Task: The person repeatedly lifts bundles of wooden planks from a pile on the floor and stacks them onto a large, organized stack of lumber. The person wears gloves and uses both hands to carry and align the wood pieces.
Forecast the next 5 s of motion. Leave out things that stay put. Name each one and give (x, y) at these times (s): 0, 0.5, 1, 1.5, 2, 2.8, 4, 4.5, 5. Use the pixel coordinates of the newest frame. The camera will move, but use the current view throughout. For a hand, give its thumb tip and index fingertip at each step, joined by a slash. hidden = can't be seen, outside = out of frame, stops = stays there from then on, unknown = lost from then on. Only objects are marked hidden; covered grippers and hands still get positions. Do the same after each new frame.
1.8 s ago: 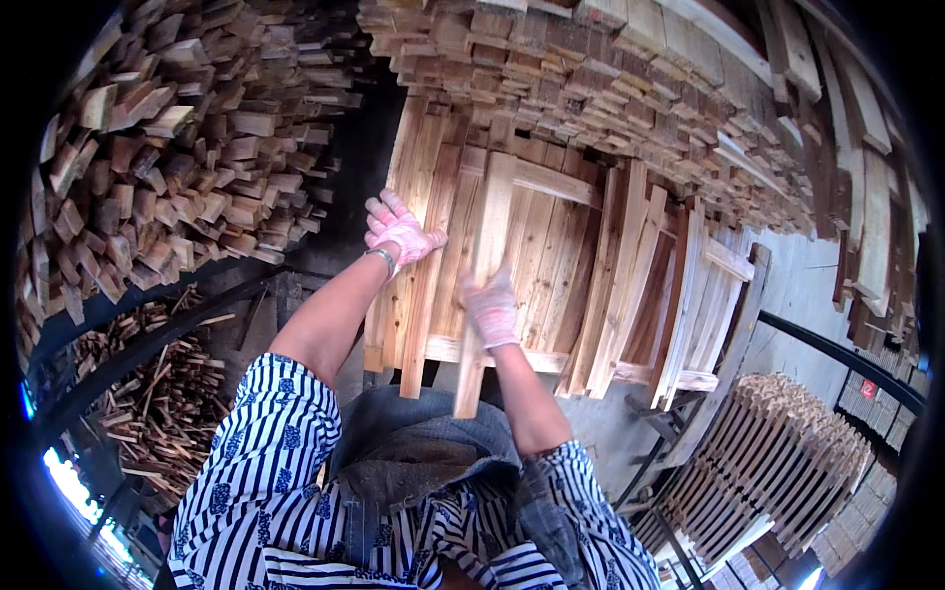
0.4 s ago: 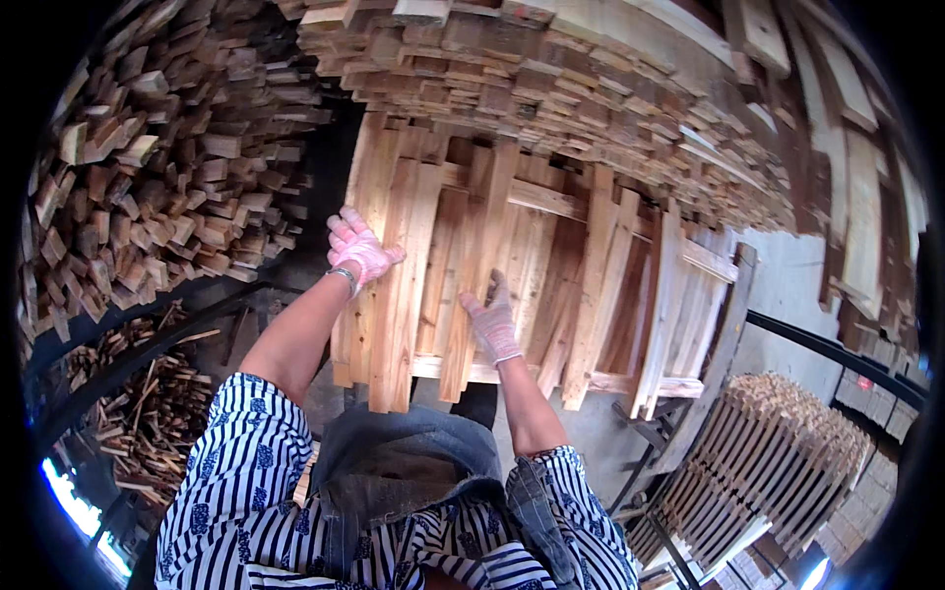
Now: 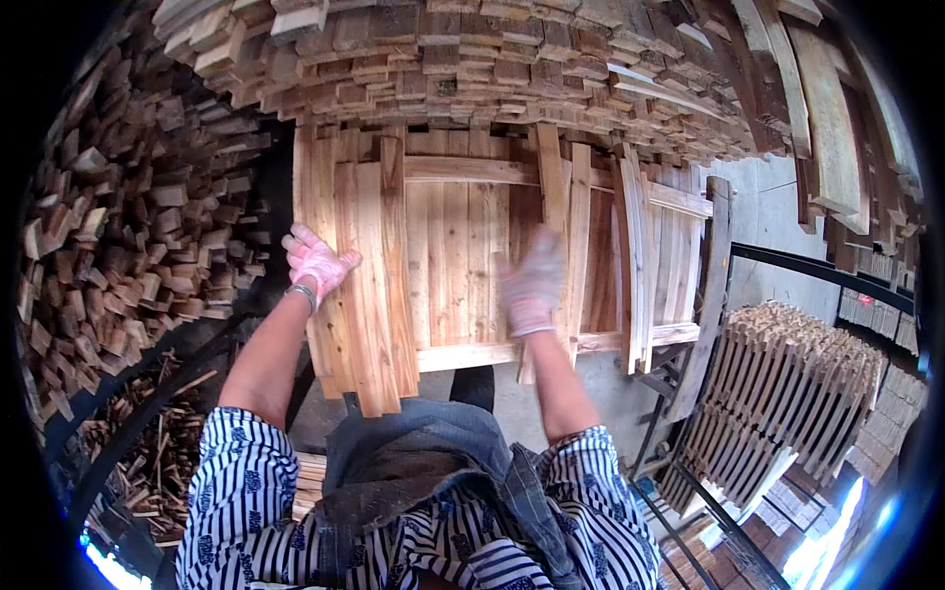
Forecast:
tan wooden plank: (551, 236) (563, 223) (429, 265) (423, 270) stops
pinkish wooden plank: (576, 254) (576, 254) (576, 254) (548, 267) (447, 267) stops
light wooden plank: (629, 263) (629, 263) (629, 263) (629, 263) (632, 263) (520, 268) (472, 270) stops
light wooden plank: (642, 263) (642, 263) (642, 263) (642, 263) (648, 265) (535, 276) (529, 279) (521, 252) (493, 255)
left hand: (359, 256)/(295, 223) (359, 251)/(298, 216) (363, 252)/(299, 218) (350, 254)/(290, 221) (346, 258)/(288, 224) (357, 251)/(294, 220) (361, 256)/(300, 224) (363, 253)/(300, 219) (365, 260)/(308, 242)
right hand: (493, 262)/(536, 234) (558, 278)/(591, 261) (417, 295)/(442, 278) (516, 284)/(545, 253) (578, 263)/(628, 250) (521, 291)/(559, 267) (469, 274)/(491, 253) (497, 258)/(514, 226) (463, 235)/(502, 209)

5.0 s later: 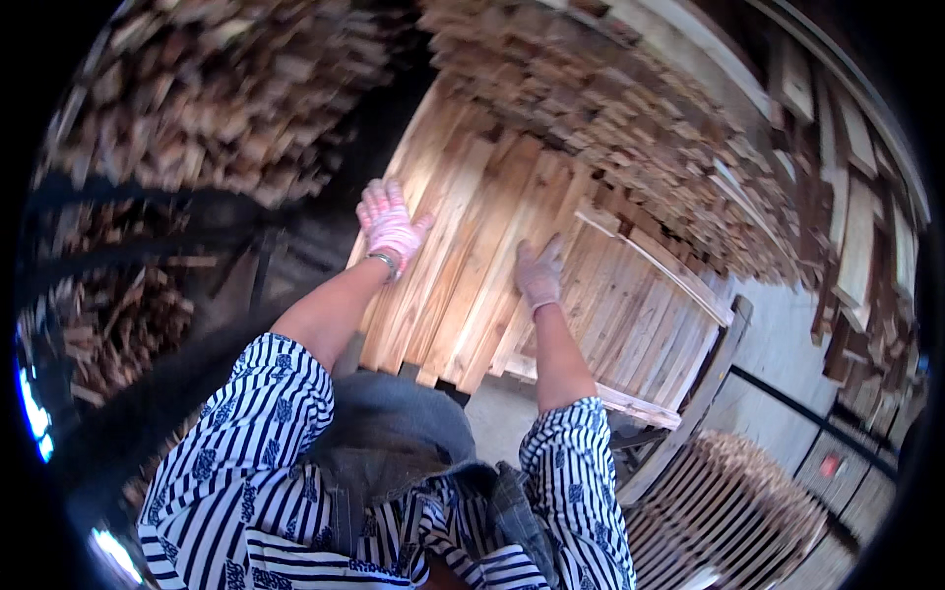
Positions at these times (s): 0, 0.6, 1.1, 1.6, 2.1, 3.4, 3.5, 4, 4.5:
light wooden plank: (543, 268) (544, 284) (546, 289) (546, 289) (546, 289) hidden hidden hidden hidden
left hand: (431, 220)/(388, 179) (363, 279)/(394, 275) (416, 314)/(444, 306) (339, 285)/(368, 279) (460, 351)/(476, 352) (346, 494)/(351, 489) (346, 503)/(356, 499) (300, 507)/(313, 499) (281, 507)/(288, 502)
right hand: (525, 240)/(564, 235) (522, 329)/(548, 316) (529, 373)/(545, 360) (529, 371)/(537, 358) (532, 363)/(539, 350) (366, 453)/(378, 444) (365, 471)/(379, 463) (254, 463)/(256, 436) (254, 491)/(262, 470)

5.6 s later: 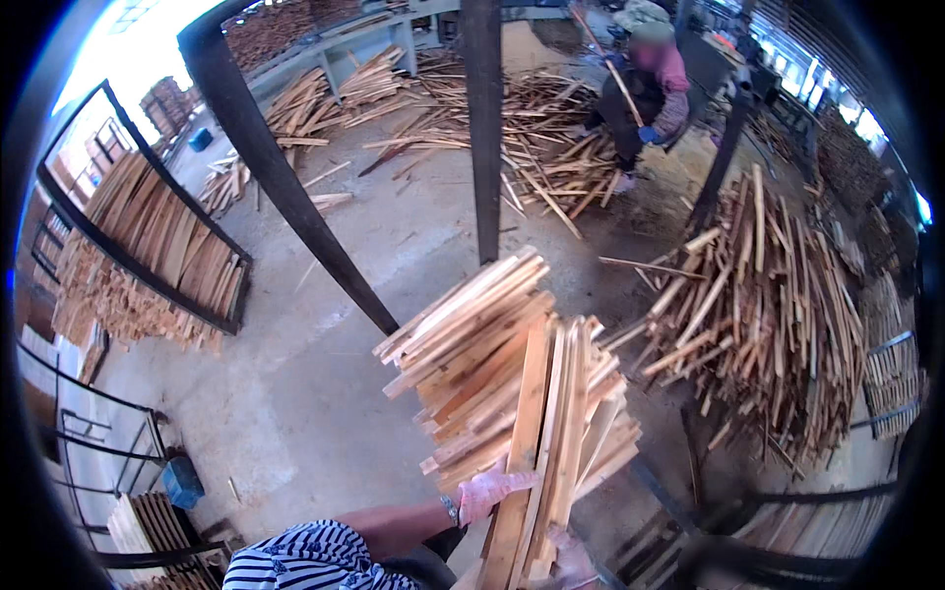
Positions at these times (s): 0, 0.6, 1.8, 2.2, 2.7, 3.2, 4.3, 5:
bundle of long wooden planks: (549, 450) outside hidden hidden hidden hidden hidden hidden
left hand: (532, 483)/(537, 460) outside unknown
right hand: (549, 523)/(540, 513) outside unknown

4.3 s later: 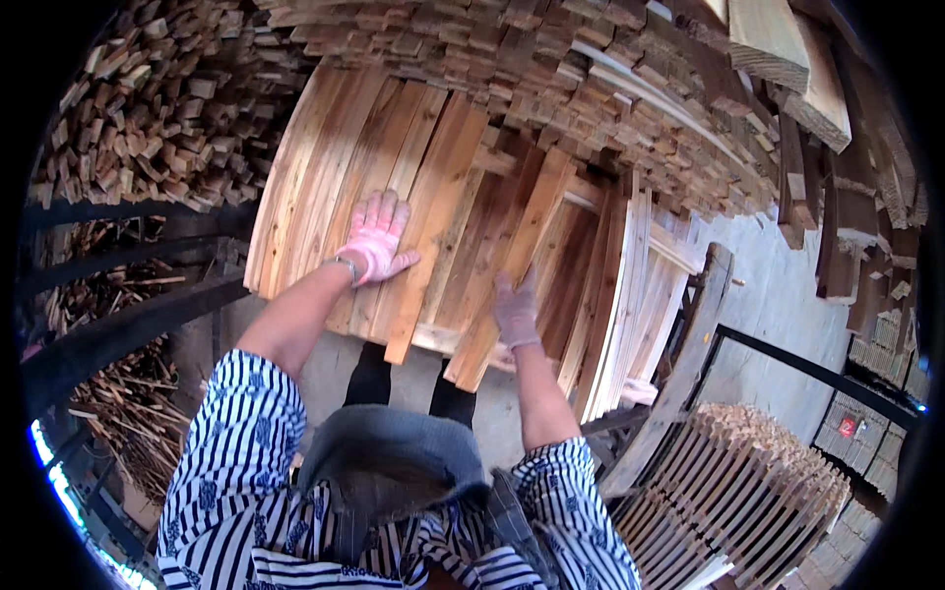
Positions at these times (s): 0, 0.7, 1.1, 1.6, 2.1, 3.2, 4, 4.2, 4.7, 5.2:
bundle of long wooden planks: (614, 295) (614, 295) (614, 295) (614, 295) (614, 295) (614, 295) (614, 295) (615, 297) (620, 294) (488, 250)
left hand: (411, 259)/(401, 206) (406, 270)/(400, 209) (396, 269)/(391, 208) stops
right hand: (499, 276)/(531, 266) (453, 245)/(481, 242) (446, 226)/(484, 223) (454, 225)/(483, 227) (462, 224)/(497, 221) (483, 248)/(518, 248) (460, 247)/(495, 227) (573, 289)/(630, 282) (596, 300)/(637, 284) (482, 250)/(513, 235)

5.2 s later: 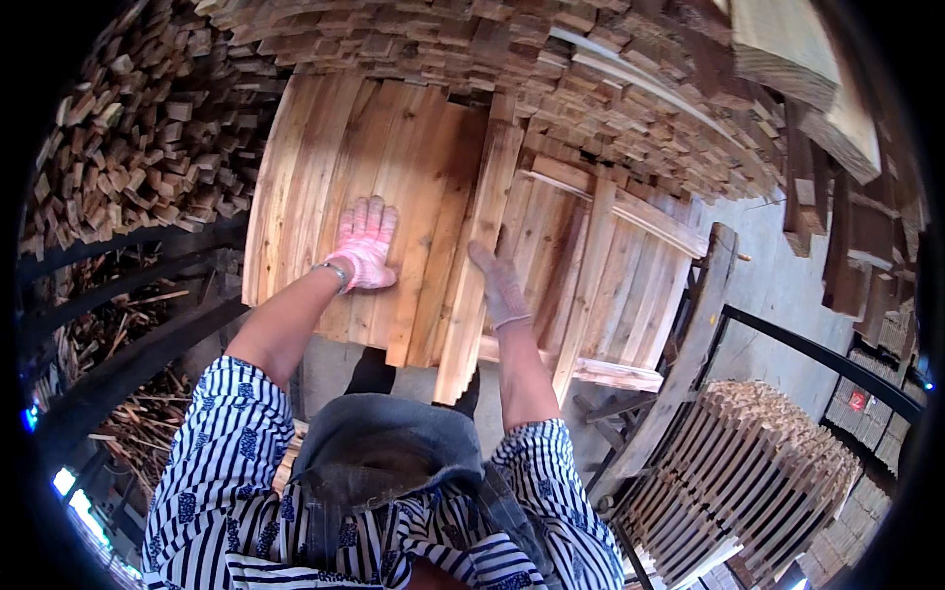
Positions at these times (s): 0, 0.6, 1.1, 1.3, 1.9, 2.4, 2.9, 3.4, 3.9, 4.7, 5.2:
bundle of long wooden planks: (480, 251) (448, 248) (483, 260) (488, 261) (480, 246) stops
left hand: (391, 273)/(385, 210) (393, 273)/(387, 211) (391, 274)/(384, 210) (390, 273)/(383, 211) (386, 273)/(380, 210) (390, 270)/(385, 209) (398, 267)/(394, 205) (358, 310)/(357, 276) (328, 464)/(326, 451) (312, 514)/(322, 510) (278, 500)/(287, 499)
right hand: (474, 249)/(506, 229) (419, 243)/(487, 226) (487, 247)/(499, 234) (469, 256)/(506, 232) (565, 287)/(595, 273) (503, 240)/(531, 228) (554, 232)/(565, 229) (488, 338)/(461, 322) (453, 292)/(432, 296) (318, 459)/(332, 453) (303, 489)/(324, 483)

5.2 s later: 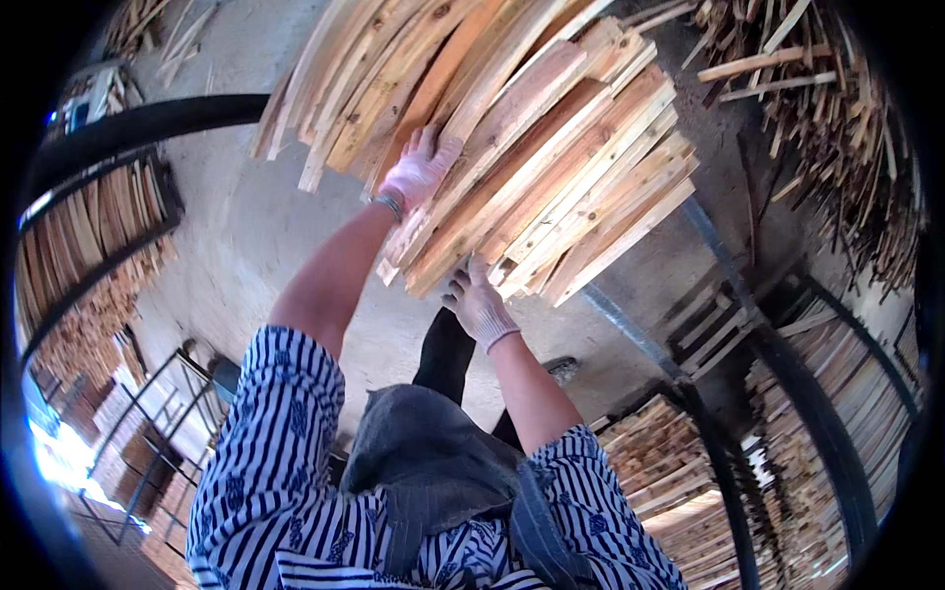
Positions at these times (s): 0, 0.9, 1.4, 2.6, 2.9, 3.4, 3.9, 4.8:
bundle of thick reddish planks: (502, 162) (533, 169) (562, 177) (745, 484) (706, 579) outside (645, 562) (577, 572)
left hand: (459, 143)/(428, 125) (512, 188)/(460, 159) (552, 171)/(545, 164) (622, 519)/(643, 450) outside/(676, 553) outside (645, 558)/(658, 549) (585, 567)/(583, 558)
right hand: (480, 253)/(459, 263) (491, 249)/(469, 245) (545, 256)/(547, 264) (647, 542)/(680, 461) outside/(674, 575) outside (640, 545)/(647, 533) (575, 566)/(570, 559)

